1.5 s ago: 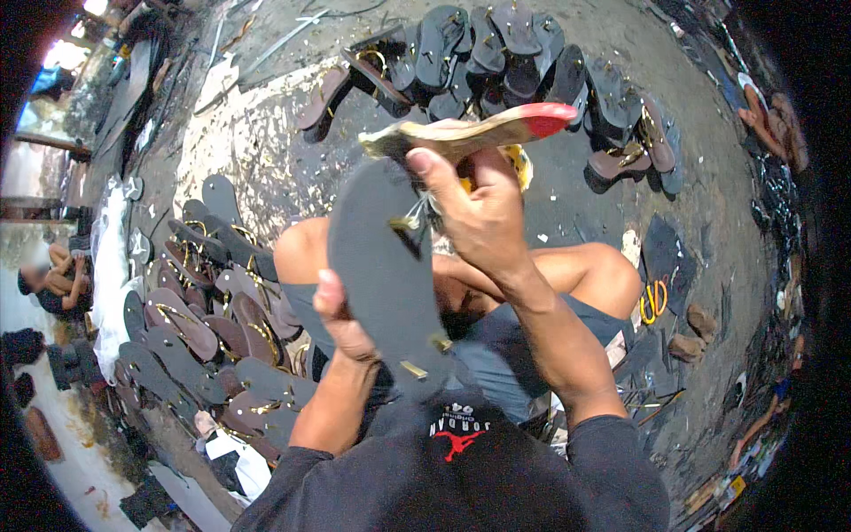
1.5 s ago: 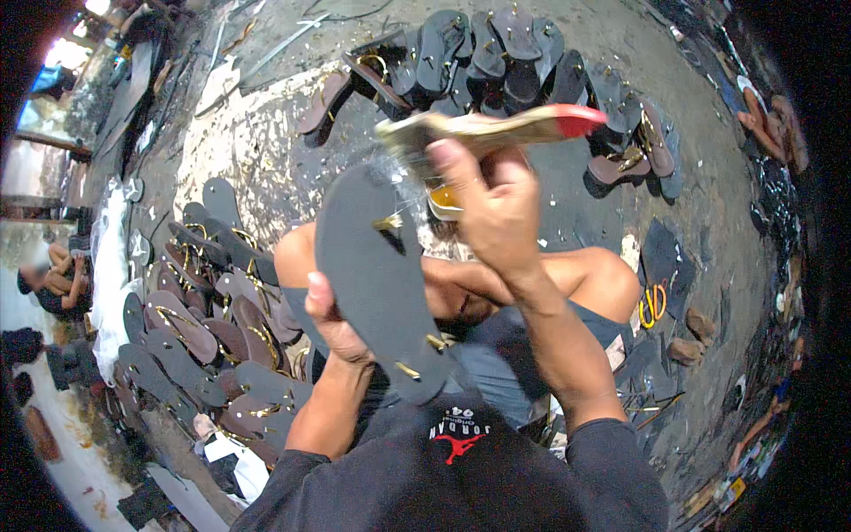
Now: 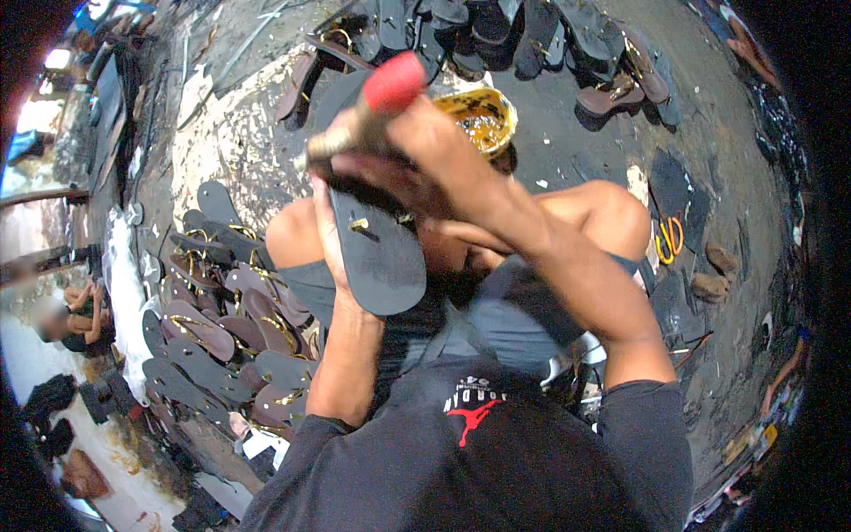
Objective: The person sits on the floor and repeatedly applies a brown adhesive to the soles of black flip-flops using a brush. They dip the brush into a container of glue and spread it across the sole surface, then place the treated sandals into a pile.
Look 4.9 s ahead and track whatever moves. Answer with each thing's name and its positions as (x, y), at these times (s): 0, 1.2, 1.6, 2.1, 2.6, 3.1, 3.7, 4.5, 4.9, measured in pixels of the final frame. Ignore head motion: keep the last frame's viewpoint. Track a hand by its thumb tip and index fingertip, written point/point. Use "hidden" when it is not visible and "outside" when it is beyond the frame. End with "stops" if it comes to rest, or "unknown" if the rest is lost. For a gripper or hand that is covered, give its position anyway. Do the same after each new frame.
red-tipped glue brush: (362, 122) (586, 115) (463, 113) (569, 110) (391, 121) (372, 129) (427, 199) (410, 129) (724, 225)
flip-flop with gold straps: hidden hidden (218, 262) (286, 248) (308, 238) (356, 252) (325, 184) (349, 155) (565, 101)
left hand: (296, 189)/(343, 152) (183, 249)/(208, 254) (206, 266)/(184, 255) (308, 262)/(257, 229) (236, 222)/(275, 188) (274, 212)/(329, 175) (272, 183)/(341, 150) (283, 133)/(343, 104) (539, 50)/(572, 65)
right hand: (366, 183)/(358, 162) (573, 118)/(570, 110) (466, 126)/(472, 115) (577, 113)/(581, 101) (361, 158)/(360, 126) (359, 174)/(350, 150) (395, 220)/(387, 201) (393, 185)/(376, 158) (707, 217)/(715, 194)

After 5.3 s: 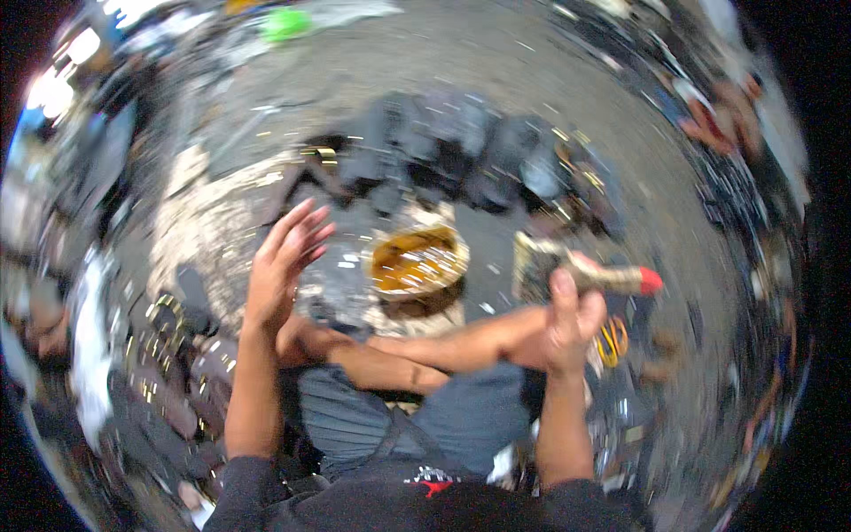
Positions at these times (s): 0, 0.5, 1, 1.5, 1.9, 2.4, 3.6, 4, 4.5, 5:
red-tipped glue brush: (580, 275) (456, 216) (405, 255) (533, 205) (345, 263) (464, 256) (404, 323) (691, 324) (539, 237) (408, 247)
flip-flop with gold straps: hidden (301, 427) (266, 374) (262, 354) (327, 360) (364, 405) (332, 271) (550, 188) (562, 165) (562, 165)
left hand: (292, 233)/(304, 214) (290, 425)/(285, 419) (262, 380)/(244, 358) (231, 372)/(246, 337) (257, 356)/(299, 317) (319, 425)/(362, 385) (298, 268)/(353, 261) (526, 169)/(538, 180) (146, 327)/(176, 347) (188, 335)/(184, 320)
right hand: (556, 280)/(564, 260) (437, 226)/(440, 211) (407, 270)/(418, 259) (507, 208)/(506, 207) (323, 305)/(315, 287) (437, 260)/(436, 247) (376, 367)/(363, 333) (697, 332)/(696, 307) (545, 238)/(530, 224) (416, 259)/(422, 249)

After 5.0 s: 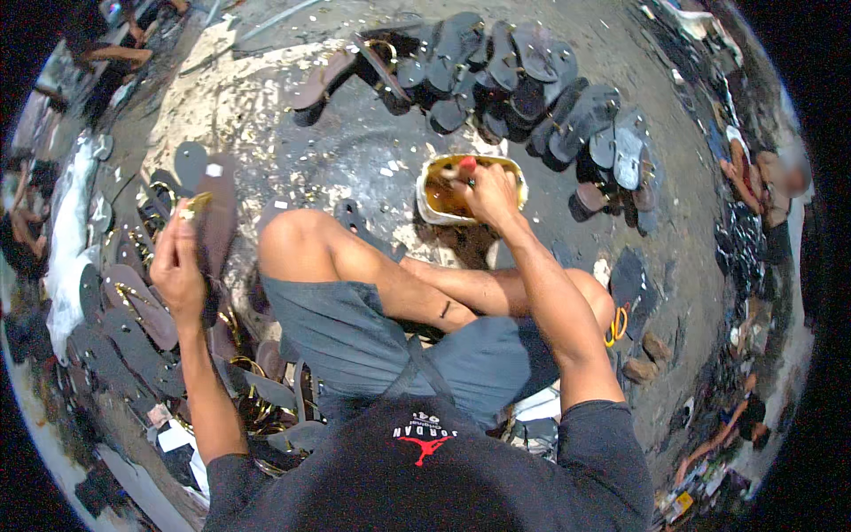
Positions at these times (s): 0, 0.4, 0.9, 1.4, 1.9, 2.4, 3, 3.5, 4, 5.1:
red-tipped glue brush: (456, 173) (563, 193) (448, 163) (522, 177) (472, 235) (422, 173) (610, 261) (598, 204) (578, 194) (590, 191)
flip-flop with gold straps: (213, 215) (267, 269) (382, 280) (391, 341) (377, 207) (396, 218) (465, 76) (485, 28) stops
flip-flop with gold straps: hidden hidden hidden hidden hidden hidden hidden (185, 181) (198, 167) (296, 265)
left hand: (188, 226)/(185, 207) (321, 281)/(258, 218) (296, 245)/(363, 211) (323, 326)/(383, 287) (317, 204)/(371, 184) (338, 196)/(390, 180) (434, 49)/(466, 51) (147, 185)/(163, 187) (217, 177)/(188, 159) (216, 233)/(268, 209)
right hand: (462, 188)/(470, 179) (567, 201)/(572, 188) (405, 187)/(415, 156) (486, 196)/(482, 173) (418, 253)/(424, 221) (414, 268)/(400, 236) (576, 261)/(573, 242) (587, 211)/(582, 199) (553, 195)/(554, 183) (567, 184)/(560, 175)

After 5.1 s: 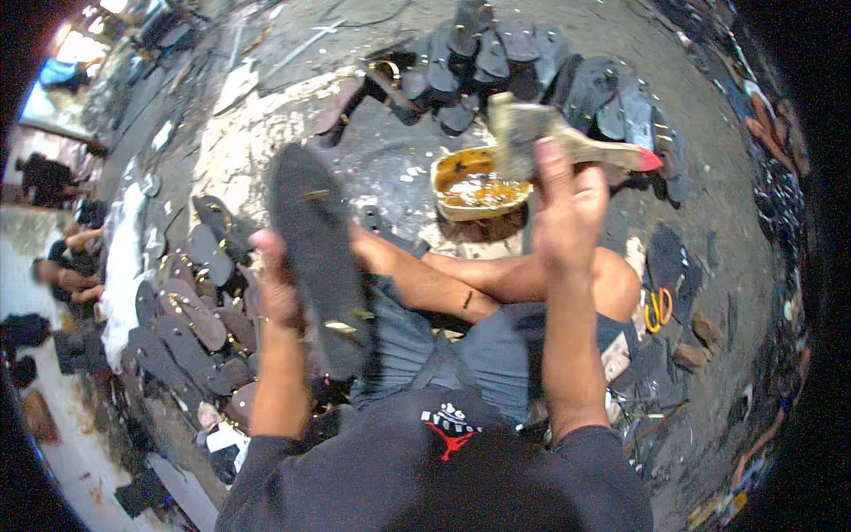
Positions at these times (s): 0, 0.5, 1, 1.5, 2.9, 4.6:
red-tipped glue brush: (569, 145) (422, 191) (438, 236) (394, 155) (489, 175) (487, 119)
flip-flop with gold straps: (319, 259) (376, 272) (336, 213) (388, 208) hidden hidden
flip-flop with gold straps: hidden hidden hidden hidden (224, 192) (378, 304)
left hand: (249, 237)/(295, 217) (303, 240)/(357, 205) (289, 219)/(364, 189) (332, 192)/(389, 168) (216, 198)/(201, 174) (311, 266)/(382, 248)
right hand: (541, 142)/(538, 137) (388, 223)/(385, 200) (418, 242)/(419, 220) (388, 203)/(378, 181) (484, 189)/(491, 180) (450, 136)/(454, 117)

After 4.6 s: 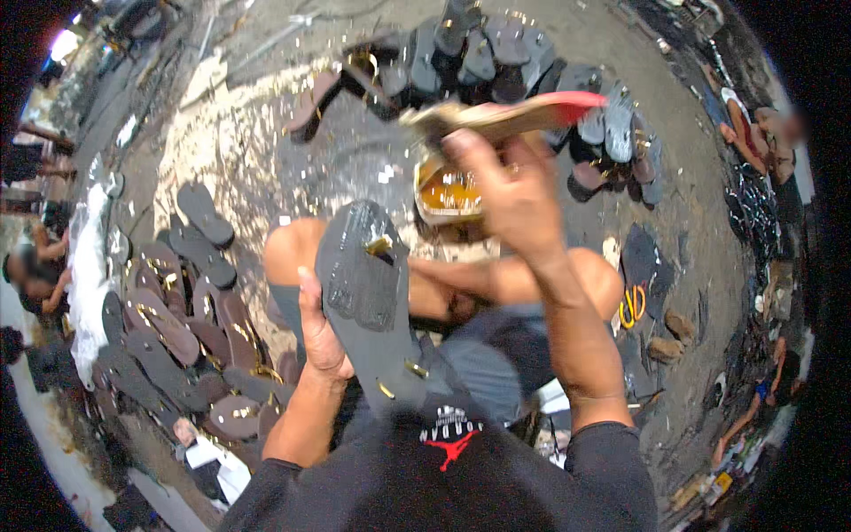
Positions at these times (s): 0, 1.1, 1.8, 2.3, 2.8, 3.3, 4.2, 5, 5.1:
red-tipped glue brush: (499, 120) (459, 298) (614, 198) (470, 170) (612, 135) (461, 154) (458, 195) (465, 312) (563, 303)
flip-flop with gold straps: (372, 309) (389, 183) hidden hidden hidden hidden hidden hidden hidden
flip-flop with gold straps: hidden hidden (185, 201) (222, 175) (295, 256) (395, 275) (371, 213) (443, 188) (506, 182)
left hand: (300, 269)/(374, 249) (363, 159)/(417, 157) (232, 127)/(206, 135) (208, 179)/(198, 169) (314, 274)/(263, 214) (325, 244)/(385, 213) (309, 205)/(365, 178) (431, 154)/(487, 161) (505, 135)/(542, 147)
right hand: (459, 134)/(463, 114) (447, 309)/(440, 287) (606, 204)/(609, 193) (467, 182)/(473, 173) (603, 146)/(602, 136) (421, 183)/(424, 155) (413, 244)/(411, 223) (458, 321)/(457, 295) (532, 326)/(542, 300)

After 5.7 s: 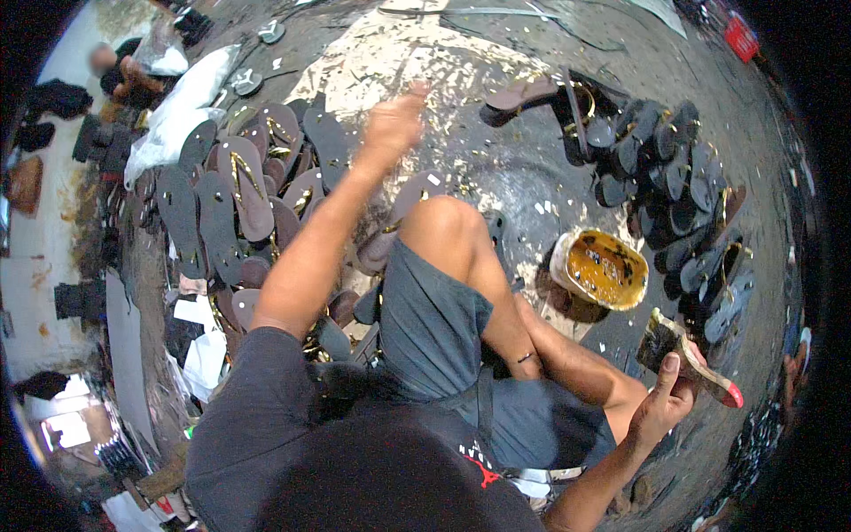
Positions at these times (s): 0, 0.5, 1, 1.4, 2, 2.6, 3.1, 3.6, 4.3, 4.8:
red-tipped glue brush: (689, 362) (616, 260) (679, 317) (705, 307) (610, 252) (691, 318) (554, 327) (638, 253) (665, 320) (654, 299)
flip-flop with gold straps: (326, 140) (323, 155) (399, 151) (432, 227) (529, 329) (515, 338) (587, 195) (631, 264) hidden hidden
left hand: (413, 92)/(421, 125) (326, 142)/(293, 123) (384, 158)/(374, 137) (440, 256)/(400, 145) (466, 231)/(536, 242) (465, 307)/(517, 323) (500, 143)/(572, 164) (573, 189)/(613, 229) (638, 271)/(646, 228) (601, 334)/(624, 293)
right hand: (674, 355)/(680, 342) (609, 272)/(618, 263) (681, 323)/(686, 318) (695, 302)/(700, 289) (572, 257)/(585, 238) (679, 304)/(677, 287) (520, 314)/(532, 295) (588, 314)/(607, 276) (655, 314)/(654, 292) (643, 291)/(620, 296)

